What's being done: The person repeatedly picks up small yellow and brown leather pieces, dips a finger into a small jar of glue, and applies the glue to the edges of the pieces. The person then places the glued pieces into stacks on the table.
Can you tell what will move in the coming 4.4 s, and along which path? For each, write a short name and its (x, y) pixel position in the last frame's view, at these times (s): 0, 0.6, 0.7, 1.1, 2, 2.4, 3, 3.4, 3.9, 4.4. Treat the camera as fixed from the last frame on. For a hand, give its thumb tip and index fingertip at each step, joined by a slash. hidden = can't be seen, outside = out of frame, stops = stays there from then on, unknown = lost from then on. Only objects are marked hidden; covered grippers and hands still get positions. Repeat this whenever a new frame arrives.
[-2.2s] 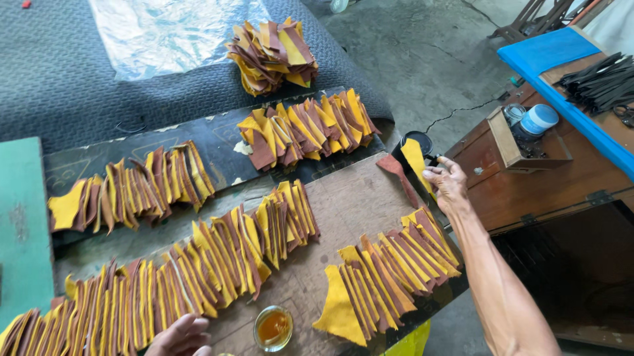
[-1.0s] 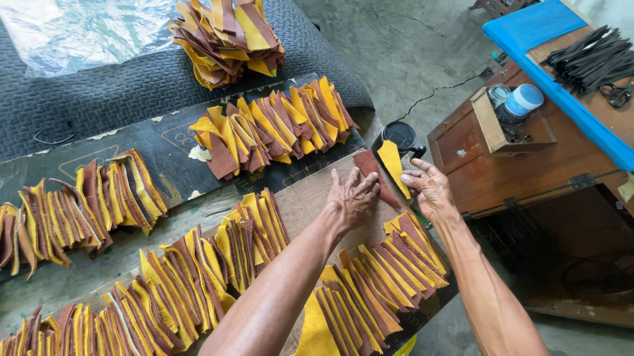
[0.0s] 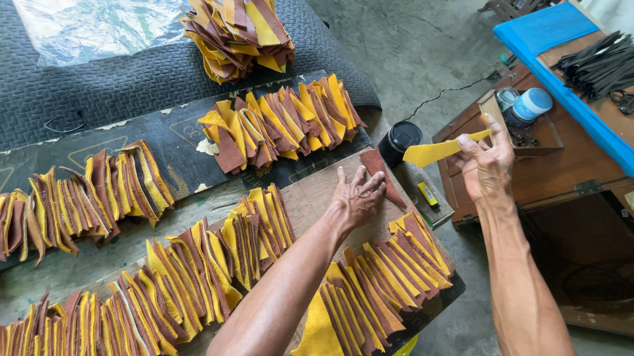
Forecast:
long tapered yellow leather piece: (439, 151) (407, 184) (408, 182) (417, 165) outside outside outside outside outside outside
left hand: (375, 208)/(387, 182) (375, 209)/(387, 184) (374, 207)/(386, 182) (388, 212)/(381, 183) outside outside outside outside outside outside
right hand: (458, 140)/(484, 115) (397, 167)/(401, 125) (399, 164)/(403, 122) (449, 160)/(475, 123) outside outside outside outside outside outside

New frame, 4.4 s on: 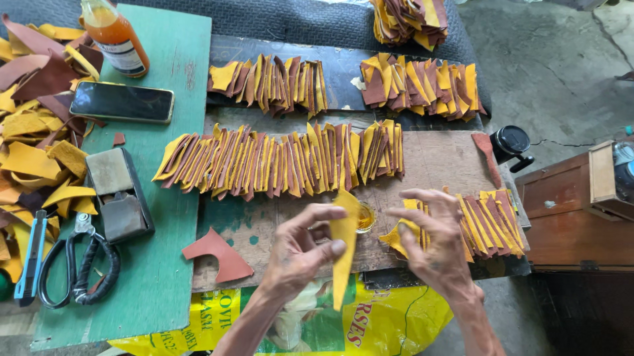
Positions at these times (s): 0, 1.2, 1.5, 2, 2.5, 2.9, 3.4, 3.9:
long tapered yellow leather piece: (345, 237) (348, 231) (343, 229) (340, 223) (345, 221) (338, 214) (335, 211) (326, 205)
left hand: (346, 250)/(347, 218) (349, 261)/(348, 211) (345, 257)/(343, 206) (345, 252)/(339, 201) (351, 253)/(343, 198) (350, 247)/(336, 192) (344, 247)/(329, 186) (344, 247)/(320, 181)
right hand: (401, 230)/(390, 214) (367, 249)/(372, 201) (363, 265)/(363, 213) (369, 260)/(354, 238) (364, 283)/(361, 231) (364, 269)/(357, 238) (362, 268)/(354, 240) (369, 267)/(355, 249)

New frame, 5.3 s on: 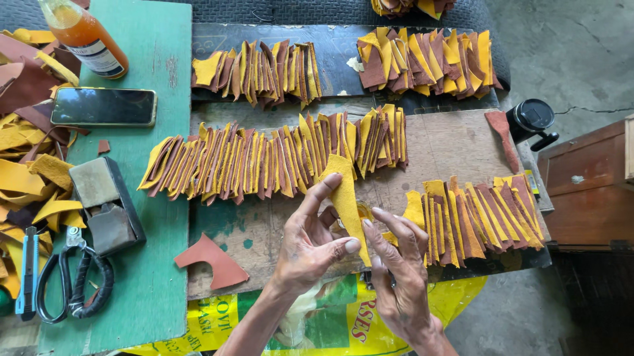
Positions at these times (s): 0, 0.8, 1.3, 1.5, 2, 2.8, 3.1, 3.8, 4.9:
long tapered yellow leather piece: (345, 201) (383, 120) (497, 102) (506, 118) (505, 126) (510, 127) (505, 121) (507, 131) (507, 131)
left hand: (358, 245)/(341, 178) (420, 154)/(391, 94) (499, 103)/(511, 79) (512, 117)/(511, 96) (507, 123)/(510, 107) (504, 126)/(503, 123) (498, 131)/(501, 127) (376, 73)/(357, 58) (375, 60)/(364, 55)
right hand: (379, 256)/(363, 225) (444, 227)/(425, 203) (535, 134)/(554, 91) (527, 141)/(552, 100) (521, 137)/(553, 98) (526, 136)/(559, 99) (516, 133)/(554, 96) (520, 122)/(535, 91) (399, 44)/(391, 5)

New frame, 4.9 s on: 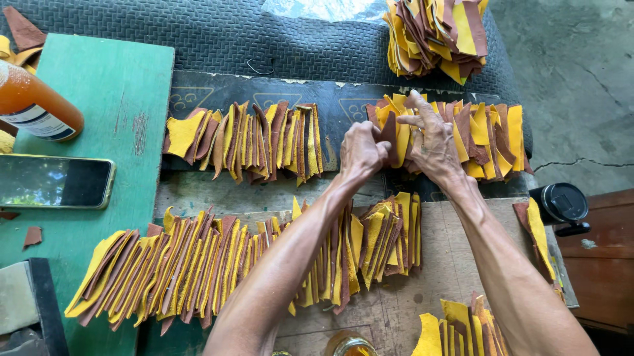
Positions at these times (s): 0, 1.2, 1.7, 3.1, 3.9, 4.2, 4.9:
brown leather piece: (387, 136) (269, 338) outside outside outside outside outside
left hand: (389, 145)/(376, 135) outside/(267, 339) outside outside outside outside outside
right hand: (420, 133)/(415, 91) outside outside outside outside outside outside

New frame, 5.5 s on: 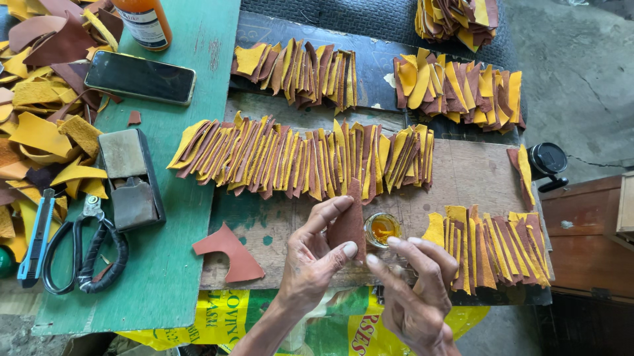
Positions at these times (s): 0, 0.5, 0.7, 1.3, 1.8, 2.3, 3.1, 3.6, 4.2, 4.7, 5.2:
brown leather piece: (348, 224) (353, 226) (352, 225) (350, 210) (457, 131) (545, 170) (531, 179) (523, 180) stops
rough triangular yellow leather piece: (407, 76) (407, 76) (407, 76) (407, 76) (407, 76) (407, 76) (407, 76) (407, 76) (410, 77) (425, 64) (511, 173)
left hand: (358, 248)/(350, 200) (362, 251)/(356, 203) (363, 247)/(355, 201) (365, 231)/(354, 184) (471, 147)/(485, 113) (545, 164)/(554, 155) (536, 187)/(534, 172) (467, 76)/(459, 83) (409, 71)/(401, 80) (426, 52)/(425, 59) (516, 163)/(509, 172)
right hand: (385, 267)/(369, 263) (386, 281)/(378, 231) (382, 282)/(373, 230) (383, 290)/(378, 240) (574, 217)/(577, 197) (570, 197)/(610, 177) (569, 193)/(601, 166) (543, 187)/(571, 153) (542, 182)/(564, 153) (589, 169)/(613, 146) (557, 166)/(574, 127)

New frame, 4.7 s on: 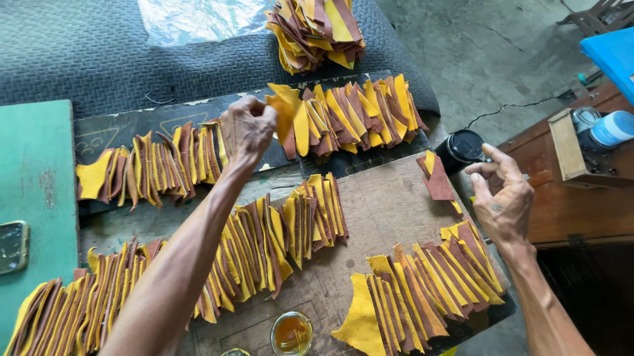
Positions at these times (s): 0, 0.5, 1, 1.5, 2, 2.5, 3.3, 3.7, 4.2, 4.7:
rough triangular yellow leather piece: (282, 112) (388, 223) (382, 257) (308, 330) outside outside outside outside outside outside
left hand: (269, 107)/(273, 112) (383, 221)/(378, 234) (353, 317)/(361, 296) outside outside outside outside outside outside outside
right hand: (474, 177)/(485, 147) (409, 232)/(418, 171) (400, 272)/(427, 230) outside/(345, 328) outside/(293, 354) outside outside outside outside outside

